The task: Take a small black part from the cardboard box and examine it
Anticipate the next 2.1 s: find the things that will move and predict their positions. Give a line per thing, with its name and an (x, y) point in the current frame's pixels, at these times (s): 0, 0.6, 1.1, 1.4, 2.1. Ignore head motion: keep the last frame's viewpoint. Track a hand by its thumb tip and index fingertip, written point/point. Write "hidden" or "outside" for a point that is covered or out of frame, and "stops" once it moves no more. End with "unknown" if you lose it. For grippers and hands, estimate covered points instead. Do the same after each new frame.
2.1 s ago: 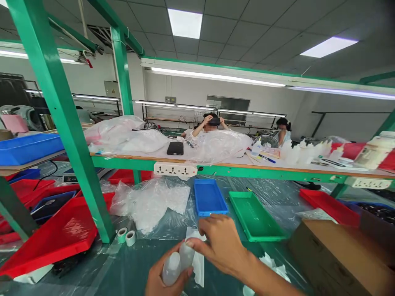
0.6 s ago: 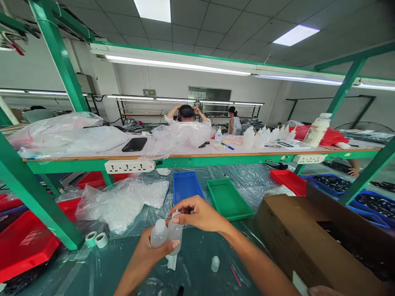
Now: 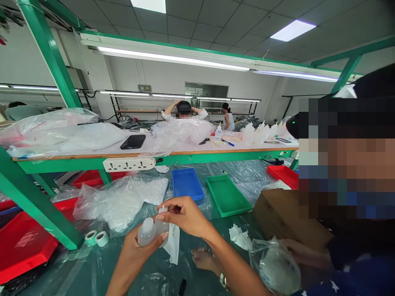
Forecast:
translucent plastic squeeze bottle: (161, 225) (181, 185) (236, 130) (233, 136) hidden
translucent plastic squeeze bottle: (146, 233) (161, 196) (170, 213) (171, 212) (176, 213)
left hand: (168, 229)/(162, 224) (177, 196)/(168, 180) (187, 212)/(182, 199) (185, 210)/(180, 198) (189, 212)/(186, 201)
right hand: (158, 218)/(156, 213) (180, 180)/(182, 171) (232, 128)/(237, 126) (229, 134)/(236, 130) unknown

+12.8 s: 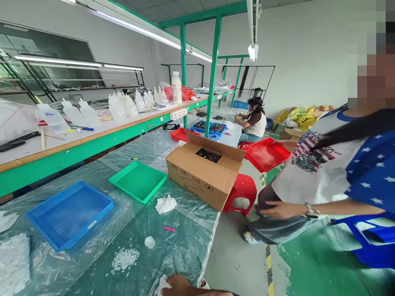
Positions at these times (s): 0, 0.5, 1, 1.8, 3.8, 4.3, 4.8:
white wiping cloth: hidden (161, 292) outside outside hidden hidden hidden
small black plastic part: hidden hidden (204, 228) hidden (167, 194) (167, 194) (133, 177)

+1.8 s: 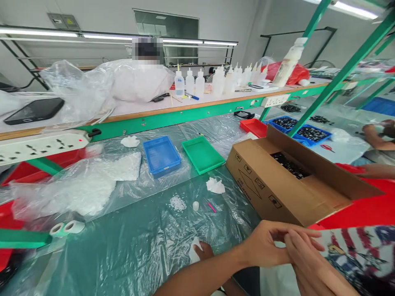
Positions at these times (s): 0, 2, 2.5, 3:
small black plastic part: hidden (262, 185) (262, 185) (229, 150)
left hand: (311, 260)/(318, 234) (226, 196)/(227, 183) (277, 193)/(232, 160) (210, 162)/(212, 147)
right hand: (303, 280)/(269, 256) (237, 197)/(234, 183) (214, 176)/(196, 171) (207, 160)/(195, 164)

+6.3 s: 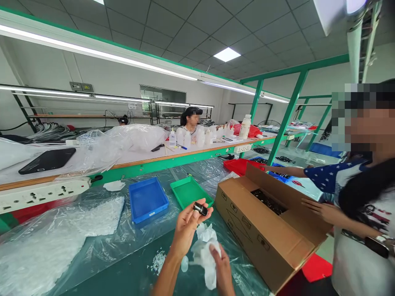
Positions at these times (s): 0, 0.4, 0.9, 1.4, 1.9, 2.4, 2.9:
white wiping cloth: (207, 257) (216, 227) (219, 227) outside outside outside hidden
small black plastic part: (201, 209) (209, 219) (209, 227) (212, 226) (211, 225) (209, 223) (207, 221)
left hand: (198, 210)/(203, 201) (211, 224)/(215, 214) (206, 229)/(210, 218) (210, 229)/(209, 216) (209, 230)/(205, 214) (209, 227)/(203, 215) (206, 229)/(202, 216)
right hand: (222, 238)/(220, 229) (216, 230)/(217, 235) (220, 230)/(219, 230) (208, 254)/(203, 245) (243, 222)/(222, 227) (242, 223)/(223, 229) (230, 222)/(213, 211)

